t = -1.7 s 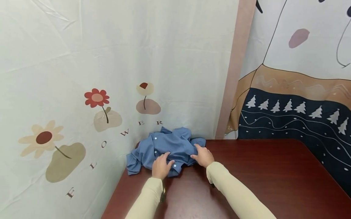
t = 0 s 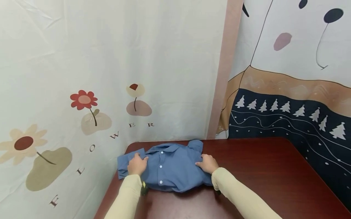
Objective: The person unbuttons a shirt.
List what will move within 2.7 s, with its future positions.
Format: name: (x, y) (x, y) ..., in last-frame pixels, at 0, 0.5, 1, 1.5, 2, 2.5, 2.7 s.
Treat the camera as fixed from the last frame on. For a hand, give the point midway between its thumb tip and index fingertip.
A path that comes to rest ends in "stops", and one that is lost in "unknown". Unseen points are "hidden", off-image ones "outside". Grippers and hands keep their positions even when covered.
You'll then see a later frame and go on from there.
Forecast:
blue button-up shirt: (170, 167) (174, 163) (189, 177) (191, 180) (196, 169) (196, 176) (196, 169)
left hand: (138, 156) (144, 146) unknown
right hand: (193, 160) (206, 145) (229, 158) (218, 164) (229, 141) (229, 159) (232, 146)

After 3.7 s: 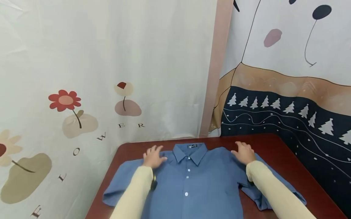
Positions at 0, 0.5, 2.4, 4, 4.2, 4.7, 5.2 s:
blue button-up shirt: hidden (193, 183) (198, 173) (198, 170) (197, 171) (197, 180) (195, 183)

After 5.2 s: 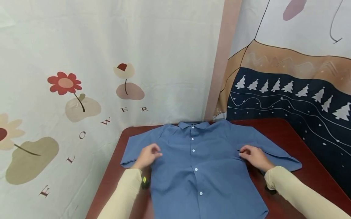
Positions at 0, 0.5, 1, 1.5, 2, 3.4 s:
right hand: (234, 157) (220, 153) (220, 163) (226, 168) (223, 153) (219, 161)

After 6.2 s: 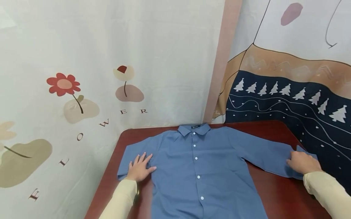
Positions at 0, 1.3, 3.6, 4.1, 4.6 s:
left hand: (148, 161) (118, 170) (86, 183) (116, 163) unknown
right hand: (282, 161) (257, 159) (256, 159) (257, 159) (257, 156)

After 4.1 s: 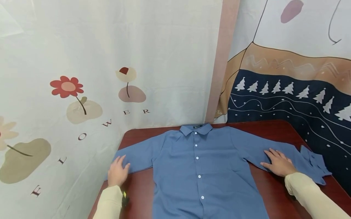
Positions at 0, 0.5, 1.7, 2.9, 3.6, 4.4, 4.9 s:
right hand: (259, 159) (259, 155) (209, 217) (209, 184) (224, 158) (214, 156) (218, 166)

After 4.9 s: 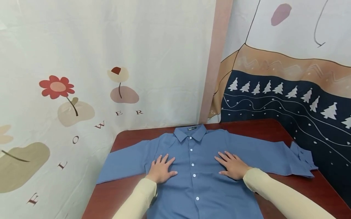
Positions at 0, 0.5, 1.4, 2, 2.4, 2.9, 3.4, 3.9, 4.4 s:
left hand: (170, 165) (172, 160) (184, 138) (185, 138) (187, 136) (188, 138) (189, 138) (185, 134) (184, 134)
right hand: (213, 166) (208, 159) (194, 138) (195, 140) (189, 137) (188, 138) (190, 139) (193, 136) (196, 138)

